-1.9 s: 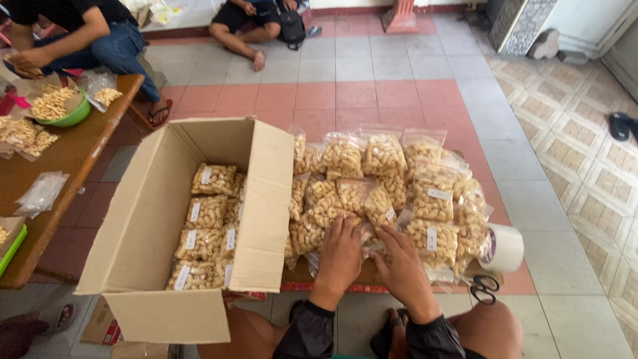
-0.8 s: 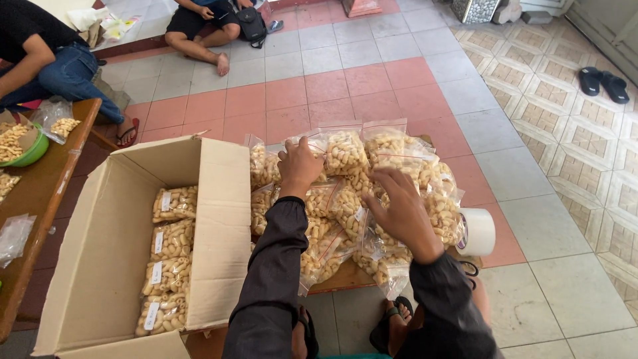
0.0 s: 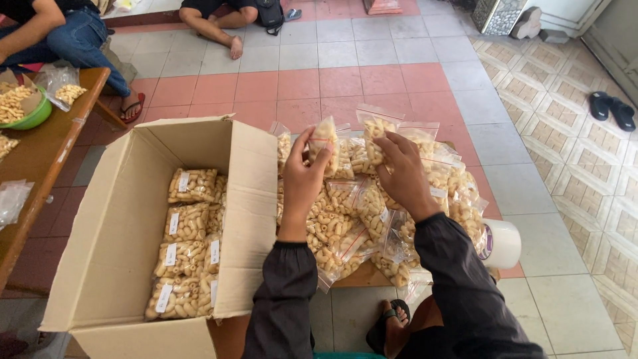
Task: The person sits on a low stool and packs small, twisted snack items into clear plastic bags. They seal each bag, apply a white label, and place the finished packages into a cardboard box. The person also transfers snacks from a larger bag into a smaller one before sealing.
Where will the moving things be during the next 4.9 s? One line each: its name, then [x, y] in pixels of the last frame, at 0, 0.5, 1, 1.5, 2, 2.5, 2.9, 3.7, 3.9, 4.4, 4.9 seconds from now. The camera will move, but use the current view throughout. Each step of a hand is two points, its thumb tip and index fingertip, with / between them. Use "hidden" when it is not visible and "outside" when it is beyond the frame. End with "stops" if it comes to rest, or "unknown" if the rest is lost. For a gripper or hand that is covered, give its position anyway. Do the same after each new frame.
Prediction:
small labeled zip bag of snacks: [323, 148] [320, 218] [342, 244] [326, 254] [342, 246] [336, 289] [337, 304] [309, 305] [303, 313] [311, 320] [316, 322]
plump zip bag of snacks: [379, 136] [378, 183] stops
left hand: [331, 150]/[313, 130] [298, 205]/[312, 202] [316, 242]/[324, 235] [322, 254]/[325, 239] [322, 259]/[329, 241] [316, 271]/[326, 273] [318, 286]/[325, 284] [289, 293]/[295, 291] [279, 305]/[285, 300] [293, 312]/[303, 311] [295, 313]/[304, 313]
right hand: [381, 165]/[375, 140] [357, 217]/[366, 177] [353, 240]/[358, 228] [334, 263]/[341, 242] [359, 244]/[356, 245] [355, 266]/[353, 258] [376, 271]/[372, 266] [458, 251]/[466, 242] [384, 265]/[389, 253] [332, 309]/[331, 307] [351, 262]/[341, 247]

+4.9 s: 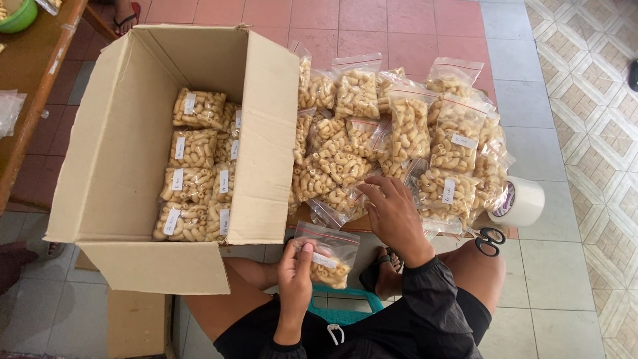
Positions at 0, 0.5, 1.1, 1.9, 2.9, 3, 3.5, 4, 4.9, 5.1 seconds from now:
small labeled zip bag of snacks: [327, 257] [350, 261] [350, 258] [344, 257] [351, 149] stops
plump zip bag of snacks: [409, 125] [409, 125] [456, 110] [453, 142] stops
clear zip bag of twisted snacks: [397, 168] [397, 168] [397, 168] [414, 142] [418, 207] [416, 211] [384, 226] [379, 228] [374, 215] [381, 215]
left hand: [307, 247]/[316, 248] [332, 249]/[340, 250] [331, 245]/[341, 248] [324, 243]/[333, 245] [405, 179]/[392, 157] [423, 214]/[408, 189] [372, 224]/[373, 207] [380, 234]/[377, 231] [376, 223]/[369, 226] [370, 218]/[365, 225]
right hand: [369, 204]/[360, 187] [410, 174]/[422, 165] [449, 120]/[471, 98] [463, 138]/[454, 137] [448, 194]/[450, 189] [443, 198]/[447, 194] [412, 213]/[410, 216] [373, 229]/[387, 243] [378, 231]/[387, 236] [406, 220]/[414, 229]

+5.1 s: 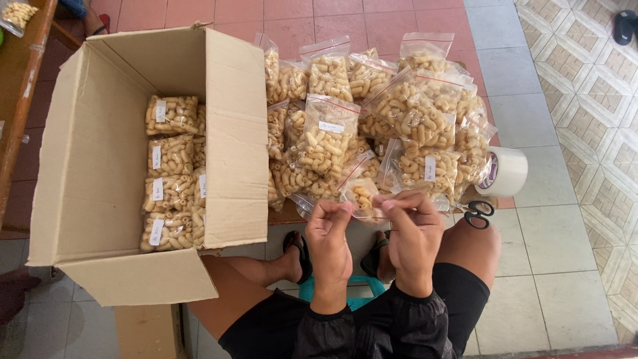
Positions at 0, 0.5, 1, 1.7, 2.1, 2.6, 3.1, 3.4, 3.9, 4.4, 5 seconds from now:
small labeled zip bag of snacks: [327, 137] [327, 137] [331, 135] [337, 151] [356, 196] [348, 204] [346, 207] [349, 216] [355, 219] [359, 196] [333, 201]
clear zip bag of twisted snacks: [363, 199] [398, 195] [439, 191] [378, 129] [369, 131] stops
left hand: [349, 204]/[345, 211] [379, 180]/[380, 187] [327, 100]/[318, 79] [342, 135]/[340, 132] [353, 179]/[346, 162] [348, 213]/[348, 216] [338, 218]/[337, 226] [328, 224]/[321, 235] [343, 230]/[342, 229] [350, 231]/[311, 173] [348, 199]/[318, 172]
right hand: [385, 202]/[393, 209] [378, 256]/[423, 171] [410, 202]/[470, 168] [360, 135]/[407, 99] [380, 181]/[375, 181] [346, 217]/[353, 229] [362, 215]/[362, 219] [373, 203]/[372, 206] [373, 206]/[371, 213] [390, 179]/[387, 187] [393, 137]/[404, 138]

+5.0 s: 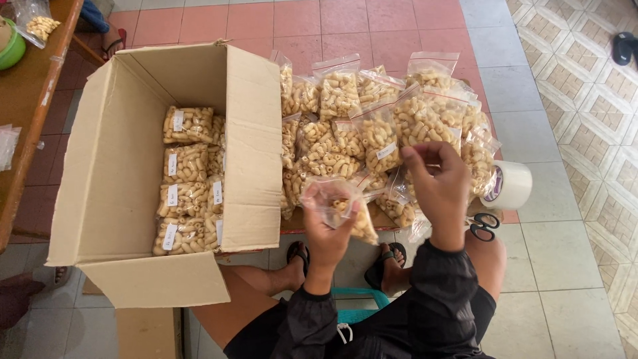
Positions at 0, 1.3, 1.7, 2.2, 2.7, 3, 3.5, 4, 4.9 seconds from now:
small labeled zip bag of snacks: [344, 209] [351, 196] [360, 205] [356, 218] [363, 221] [366, 220] [369, 217] [375, 215] [369, 215]
clear zip bag of twisted snacks: [380, 143] [429, 179] [453, 206] [449, 218] [458, 210] [454, 217] [457, 215] [447, 213] [447, 210]
left hand: [359, 207]/[331, 181] [365, 206]/[337, 169] [380, 215]/[355, 182] [388, 236]/[355, 190] [392, 234]/[361, 193] [393, 236]/[363, 194] [394, 233]/[365, 191] [394, 228]/[368, 192] [391, 228]/[360, 192]
right hand: [404, 149]/[414, 151] [413, 193]/[424, 148] [423, 221]/[396, 185] [415, 224]/[398, 211] [419, 212]/[405, 202] [418, 223]/[427, 224] [409, 223]/[417, 218] [404, 220]/[410, 215] [408, 211]/[407, 212]

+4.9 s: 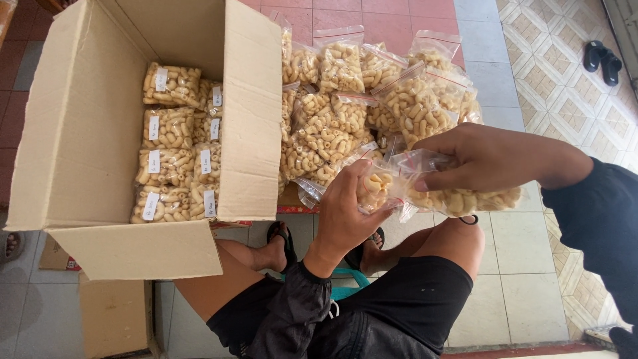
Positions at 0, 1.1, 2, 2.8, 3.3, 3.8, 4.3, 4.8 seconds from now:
small labeled zip bag of snacks: [377, 189] [330, 173] [376, 183] [376, 176] [397, 168] [390, 174] [390, 179] [378, 181]
clear zip bag of twisted snacks: [457, 186] [397, 118] [406, 119] stops
left hand: [399, 202]/[369, 165] [348, 165]/[309, 139] [385, 166]/[369, 155] [373, 162]/[370, 154] [394, 156]/[391, 147] [387, 167]/[384, 152] [392, 171]/[390, 155] [374, 171]/[373, 161]
right hand: [419, 186]/[416, 188] [412, 116]/[430, 85] [387, 170]/[388, 161] [376, 160]/[386, 151] [442, 144]/[434, 145] [424, 163]/[411, 164] [420, 180]/[420, 169] [445, 103]/[446, 97]

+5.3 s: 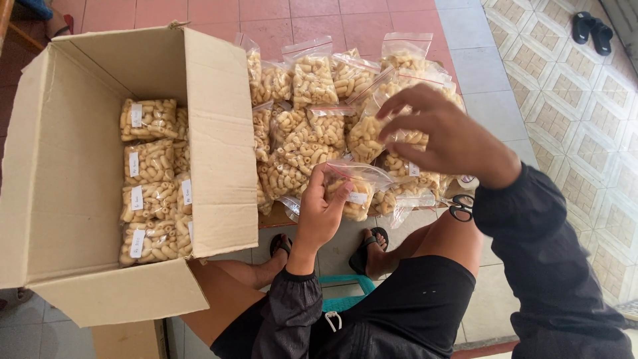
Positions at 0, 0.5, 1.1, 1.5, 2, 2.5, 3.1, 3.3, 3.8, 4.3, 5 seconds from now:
small labeled zip bag of snacks: [353, 192] [365, 197] [368, 202] [353, 197] [343, 194] [336, 187] [344, 201] [342, 202] [345, 206] [353, 212] [335, 220]
left hand: [349, 183]/[347, 173] [361, 190]/[352, 167] [365, 193]/[359, 169] [346, 187]/[341, 171] [332, 184]/[327, 166] [323, 174]/[315, 165] [310, 178]/[323, 174] [308, 180]/[318, 173] [319, 189]/[324, 190] [342, 202]/[345, 200] [308, 207]/[312, 205]
right hand: [388, 146]/[379, 143] [393, 170]/[383, 179] [376, 195]/[382, 188] [425, 118]/[435, 110] [409, 109]/[409, 103] [424, 127]/[413, 153] [374, 166]/[375, 163] [375, 170]/[375, 171] [375, 193]/[387, 155] [351, 207]/[370, 180] [373, 207]/[401, 194]

